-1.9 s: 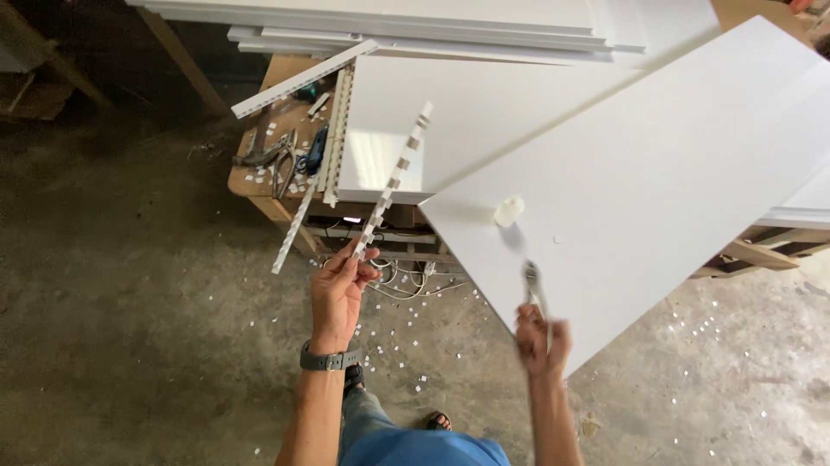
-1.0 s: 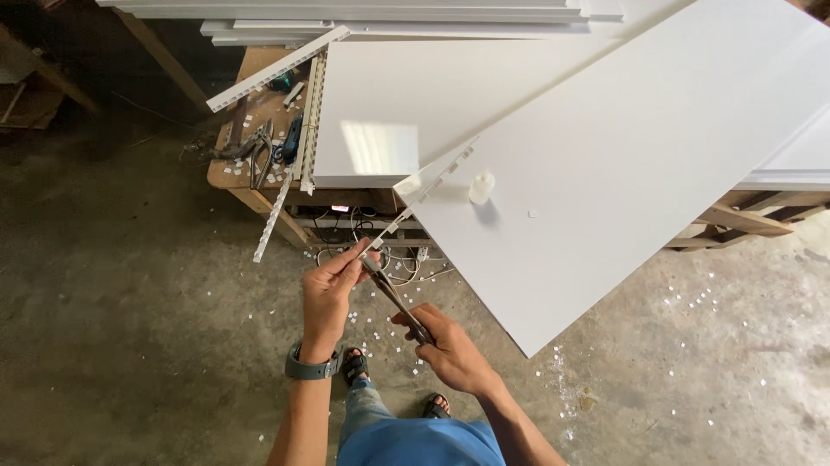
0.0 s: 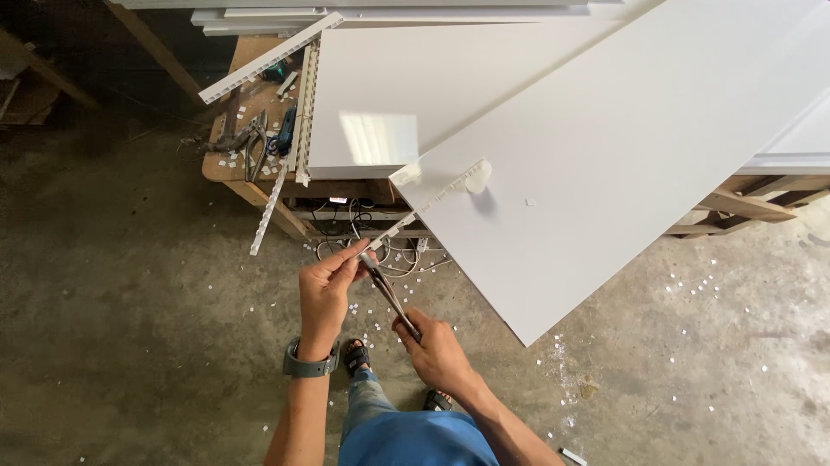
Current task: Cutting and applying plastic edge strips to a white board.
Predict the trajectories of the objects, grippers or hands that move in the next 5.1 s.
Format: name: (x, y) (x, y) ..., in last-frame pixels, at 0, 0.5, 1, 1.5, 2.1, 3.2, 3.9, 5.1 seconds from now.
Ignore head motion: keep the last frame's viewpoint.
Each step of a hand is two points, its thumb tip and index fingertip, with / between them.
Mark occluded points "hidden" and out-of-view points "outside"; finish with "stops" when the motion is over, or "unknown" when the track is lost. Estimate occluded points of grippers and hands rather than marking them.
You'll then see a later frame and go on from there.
notched white plastic edge strip: (423, 208) (411, 201) (409, 205) (411, 210) (397, 200) (382, 194) (364, 197) (308, 184)
metal slip-joint pliers: (392, 296) (390, 316) (388, 296) (384, 294) (379, 289) (384, 283) (371, 289) (364, 257)
left hand: (355, 256)/(363, 240) (343, 259)/(355, 241) (343, 259)/(351, 242) (347, 259)/(352, 244) (344, 256)/(346, 240) (334, 261)/(343, 242) (334, 263)/(345, 255) (292, 230)/(320, 229)
right hand: (398, 329)/(401, 332) (397, 331)/(384, 353) (399, 330)/(401, 283) (395, 326)/(395, 277) (406, 324)/(390, 270) (399, 311)/(397, 266) (400, 315)/(398, 281) (381, 284)/(377, 254)

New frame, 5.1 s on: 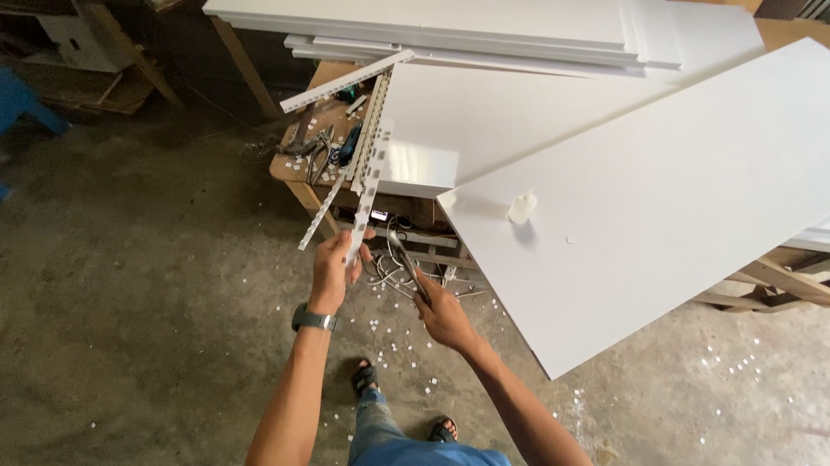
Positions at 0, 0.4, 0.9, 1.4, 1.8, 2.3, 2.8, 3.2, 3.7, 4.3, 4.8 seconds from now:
notched white plastic edge strip: (368, 194) (387, 181) (405, 183) (402, 198) (391, 197) (374, 200) (373, 221) (335, 236) (280, 257) (268, 219) (290, 213)
metal slip-joint pliers: (410, 267) (404, 263) (402, 258) (408, 276) (414, 275) (547, 290) (581, 276) (591, 267) stops
blue and black utility knife: (349, 145) (349, 145) (349, 145) (349, 145) (349, 145) (349, 145) (349, 145) (349, 145) (349, 145) (349, 145) (363, 132)
left hand: (346, 233)/(370, 237) (357, 221)/(375, 220) (366, 225)/(382, 221) (371, 237)/(385, 252) (374, 231)/(388, 242) (362, 245)/(363, 260) (359, 249)/(372, 272) (349, 268)/(366, 263) (303, 257)/(315, 260) (273, 203)/(281, 208) (293, 201)/(296, 200)
right hand: (416, 298)/(416, 270) (413, 289)/(412, 249) (418, 288)/(408, 247) (431, 301)/(417, 282) (441, 310)/(429, 279) (531, 308)/(554, 301) (564, 286)/(597, 279) (530, 302)/(539, 283) (337, 235)/(337, 243) (339, 168)/(351, 169) (363, 155)/(383, 137)

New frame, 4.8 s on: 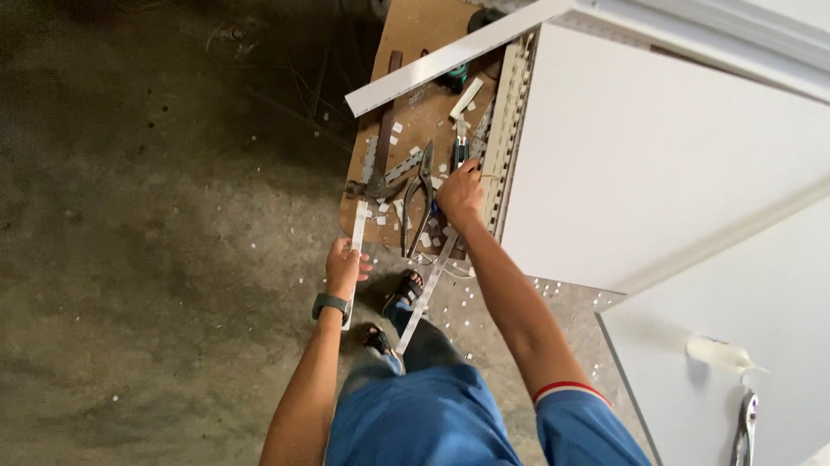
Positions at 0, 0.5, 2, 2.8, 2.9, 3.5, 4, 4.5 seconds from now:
blue and black utility knife: (458, 158) (412, 275) (418, 261) stops
left hand: (355, 249)/(357, 242) (364, 248)/(370, 244) (381, 256)/(366, 255) (380, 256)/(369, 255) (380, 257)/(370, 255) (383, 253)/(370, 256) (384, 249)/(370, 257) (383, 254)/(375, 249)
right hand: (449, 184)/(479, 161) (420, 272)/(411, 263) (409, 271)/(391, 241) (399, 271)/(390, 242) (402, 273)/(390, 241) stops

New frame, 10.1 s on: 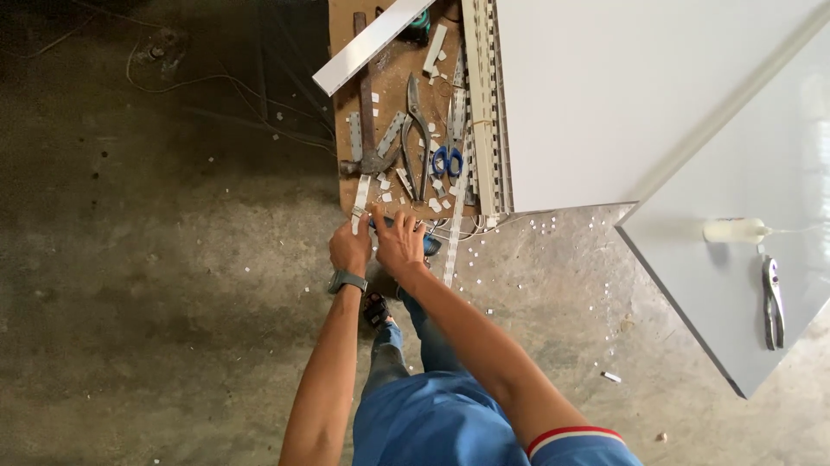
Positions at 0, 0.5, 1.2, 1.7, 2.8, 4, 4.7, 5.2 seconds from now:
notched white plastic edge strip: (354, 234) (356, 228) (342, 250) (324, 319) (631, 390) (674, 374) (683, 377) (691, 378)
blue and black utility knife: (403, 234) (398, 234) (408, 223) (376, 175) hidden hidden hidden hidden
left hand: (366, 214)/(360, 228) (356, 218)/(365, 229) (342, 220)/(350, 244) (313, 289)/(325, 291) (626, 396)/(621, 384) (666, 352)/(648, 331) (676, 352)/(660, 333) (676, 354)/(663, 338)
right hand: (385, 240)/(377, 204) (378, 237)/(377, 199) (385, 221)/(387, 193) (360, 189)/(349, 157) (649, 392)/(648, 377) (686, 397)/(678, 368) (695, 321)/(676, 322) (702, 328)/(682, 330)

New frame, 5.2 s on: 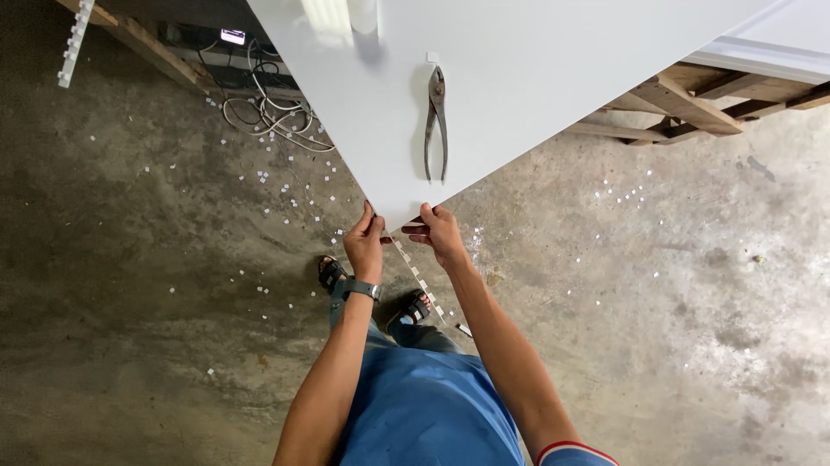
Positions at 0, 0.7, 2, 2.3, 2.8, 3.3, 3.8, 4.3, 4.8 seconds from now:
notched white plastic edge strip: (409, 263) (418, 264) (421, 273) (435, 290) (417, 309) (413, 291) (419, 292) (422, 294) (411, 273)
translucent white glue bottle: (363, 13) (363, 13) (363, 13) (363, 13) (363, 13) (386, 61) (402, 58) (458, 248) (409, 267)
left hand: (381, 220)/(371, 201) (399, 233)/(376, 201) (413, 248)/(383, 218) (419, 263)/(395, 239) (401, 271)/(382, 259) (406, 271)/(390, 254) (408, 273)/(391, 248) (406, 261)/(390, 244) (396, 246)/(380, 232)
right hand: (426, 204)/(414, 211) (407, 259)/(402, 253) (438, 246)/(441, 237) (495, 184)/(487, 177) (428, 118)/(438, 59) (383, 93)/(402, 31) (391, 73)/(408, 38) (460, 255)/(462, 230) (410, 270)/(425, 252)

